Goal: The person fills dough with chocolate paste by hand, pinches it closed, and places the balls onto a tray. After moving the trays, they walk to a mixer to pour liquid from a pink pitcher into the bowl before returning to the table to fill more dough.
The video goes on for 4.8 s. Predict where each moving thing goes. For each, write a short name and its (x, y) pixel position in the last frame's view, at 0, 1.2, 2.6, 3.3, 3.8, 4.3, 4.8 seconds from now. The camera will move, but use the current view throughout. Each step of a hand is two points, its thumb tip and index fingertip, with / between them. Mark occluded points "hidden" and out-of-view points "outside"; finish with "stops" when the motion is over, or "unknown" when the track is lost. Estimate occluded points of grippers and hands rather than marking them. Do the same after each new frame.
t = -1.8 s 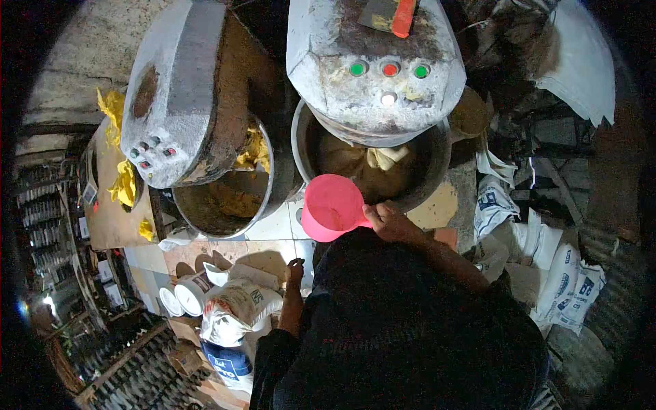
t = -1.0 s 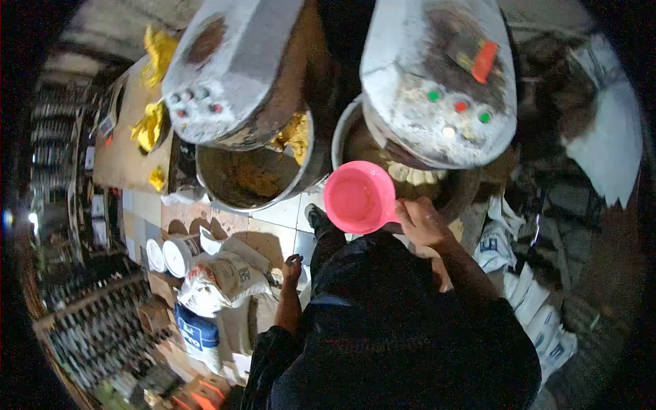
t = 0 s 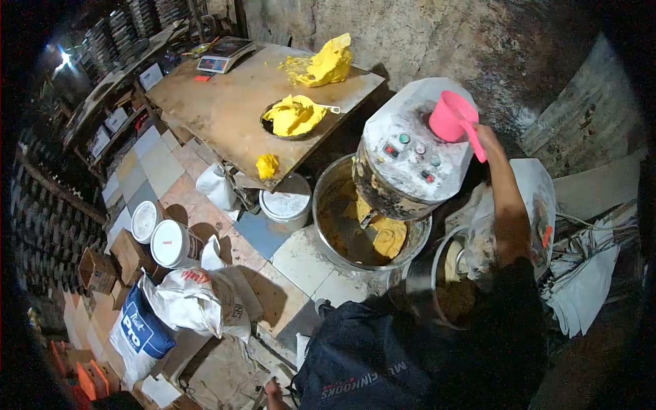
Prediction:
pale dough ball: hidden hidden hidden (67, 129) (67, 129) (68, 117) (86, 86)
left hand: (277, 378)/(274, 375) (185, 272)/(189, 277) (104, 179)/(107, 179) (102, 146)/(103, 147) (66, 121)/(66, 122) (71, 115)/(69, 116) (86, 85)/(84, 88)
right hand: (472, 121)/(468, 132) (171, 118)/(172, 120) (126, 109)/(126, 110) (131, 113)/(132, 116) (116, 89)/(116, 91) (96, 82)/(98, 83) (87, 85)/(86, 83)

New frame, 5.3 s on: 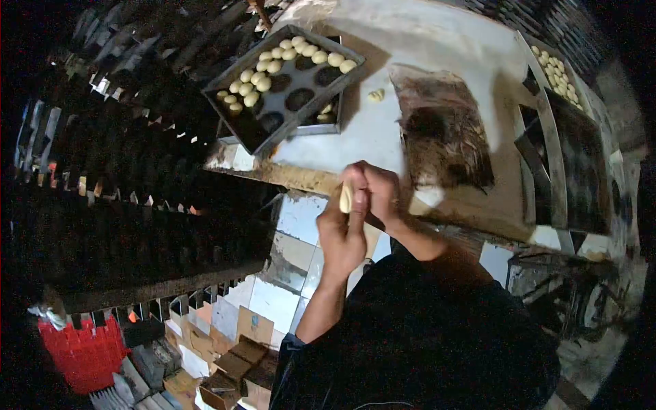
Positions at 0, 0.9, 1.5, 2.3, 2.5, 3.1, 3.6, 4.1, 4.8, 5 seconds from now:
pale dough ball: (346, 198) (393, 184) (402, 142) (430, 133) (426, 140) (327, 255) (373, 270) (561, 202) (584, 175) (580, 171)
chocolate-covered spoon: hidden (472, 181) (441, 141) (447, 153) (452, 161) (469, 184) stops
left hand: (360, 193)/(359, 183) (383, 181)/(388, 177) (398, 138)/(397, 134) (418, 122)/(423, 121) (413, 135)/(416, 129) (335, 264)/(338, 236) (369, 286)/(380, 241) (576, 225)/(559, 165) (563, 211)/(562, 195) (542, 187)/(545, 169)
right hand: (353, 177)/(353, 175) (476, 178)/(476, 169) (453, 141)/(454, 140) (459, 155)/(460, 143) (448, 139)/(442, 137) (351, 250)/(356, 232) (388, 281)/(395, 262) (560, 220)/(570, 205) (585, 173)/(583, 169) (570, 167)/(567, 154)

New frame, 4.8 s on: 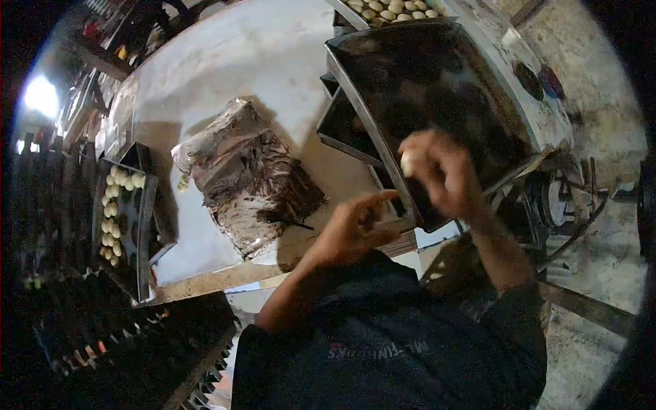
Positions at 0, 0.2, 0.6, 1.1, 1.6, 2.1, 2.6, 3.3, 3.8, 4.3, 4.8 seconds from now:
pale dough ball: (411, 163) (410, 151) (408, 132) (405, 116) stops
pale dough ball: (116, 231) (116, 231) (116, 231) (107, 235) (206, 254) (211, 316) (217, 331) (184, 270) (217, 228) (197, 259) (175, 358)
chocolate-covered spoon: (290, 221) (290, 221) (290, 221) (290, 221) (290, 221) (290, 221) (296, 222) (249, 184) (242, 217) (261, 220) (295, 230)
left hand: (393, 233)/(389, 205) (334, 230)/(327, 204) (156, 257)/(152, 252) (118, 221)/(112, 223) (225, 261)/(211, 226) (214, 316)/(224, 304) (207, 329)/(219, 319) (177, 274)/(187, 259) (206, 233)/(218, 227) (184, 260)/(196, 241) (197, 361)/(169, 341)
right hand: (410, 161)/(407, 152) (409, 132)/(404, 108) (361, 148)/(367, 118) (217, 240)/(222, 228) (229, 273)/(217, 243) (215, 293)/(208, 281) (286, 243)/(284, 232) (242, 191)/(241, 184) (243, 219)/(229, 209) (236, 251)/(237, 238) (186, 360)/(180, 357)

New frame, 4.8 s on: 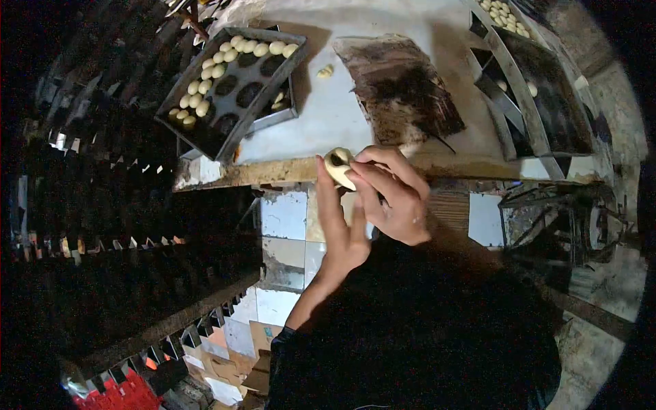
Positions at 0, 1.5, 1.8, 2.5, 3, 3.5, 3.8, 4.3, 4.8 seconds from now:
pale dough ball: (341, 167) (539, 109) (563, 115) (554, 101) (550, 94) stops
pale dough ball: (202, 108) (202, 108) (202, 108) (202, 108) (208, 91) (456, 76) (482, 111) (376, 201) (355, 154)
chocolate-covered spoon: (442, 141) (442, 141) (442, 141) (442, 141) (442, 141) (442, 141) (442, 141) (442, 141) (434, 125)
left hand: (357, 196)/(316, 160) (554, 109)/(547, 110) (557, 140)/(550, 126) (340, 111)/(329, 98) (226, 85)/(217, 86) (475, 90)/(445, 59) (494, 114)/(470, 85) (367, 196)/(380, 195) (347, 152)/(354, 147)
right hand: (352, 182)/(354, 166) (571, 119)/(565, 111) (568, 111)/(564, 105) (561, 73)/(565, 61) (471, 59)/(468, 57) (470, 96)/(468, 68) (481, 106)/(477, 94) (383, 167)/(374, 167) (437, 131)/(436, 125)

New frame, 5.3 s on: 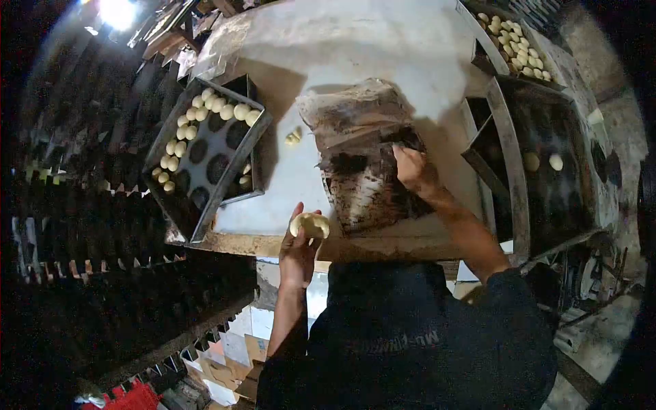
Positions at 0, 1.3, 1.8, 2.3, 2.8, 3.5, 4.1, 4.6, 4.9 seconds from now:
pale dough ball: (310, 225) (332, 227) (264, 327) (301, 360) (469, 319) (513, 261) (527, 238) (535, 221) (539, 211)
pale dough ball: (169, 187) (169, 187) (169, 187) (169, 187) (169, 187) (169, 187) (169, 187) (169, 187) (157, 182)
chocolate-covered spoon: (393, 150) (411, 227) stops
left hand: (303, 226)/(303, 206) (309, 233)/(324, 216) (269, 363)/(239, 325) (309, 380)/(290, 374) (485, 355)/(497, 330) (530, 267)/(526, 258) (466, 254)/(464, 235) (177, 197)/(163, 194) (176, 183)/(168, 179)
right hand: (400, 156)/(395, 144) (356, 235)/(354, 227) (260, 357)/(257, 355) (301, 389)/(301, 377) (498, 334)/(510, 321) (557, 285)/(566, 269) (536, 235)/(538, 210) (487, 221)/(488, 209) (431, 225)/(435, 214)

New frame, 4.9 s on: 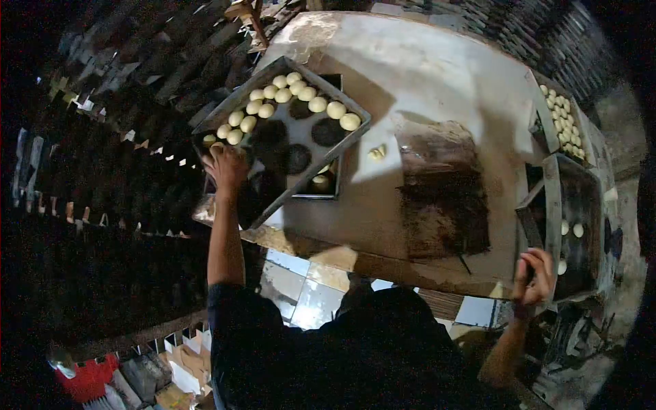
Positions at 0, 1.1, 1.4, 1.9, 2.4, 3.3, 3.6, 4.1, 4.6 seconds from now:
pale dough ball: (218, 150) (423, 317) (375, 328) (384, 270) (415, 219) (430, 240) (371, 291) (321, 378) (443, 360)
chocolate-covered spoon: (462, 262) (462, 262) (462, 262) (461, 245) (457, 198) (463, 246) (464, 262) stops
left hand: (242, 158)/(233, 151) (437, 323)/(439, 312) (368, 324)/(377, 321) (375, 268)/(383, 254) (411, 215)/(414, 205) (419, 236)/(426, 224) (387, 312)/(368, 281) (333, 387)/(326, 372) (425, 377)/(448, 353)
right hand: (524, 260)/(525, 253) (440, 298)/(431, 293) (391, 310)/(386, 301) (464, 247)/(464, 239) (462, 208)/(459, 200) (451, 247)/(448, 238) (378, 313)/(387, 302) (328, 391)/(330, 374) (451, 365)/(464, 354)

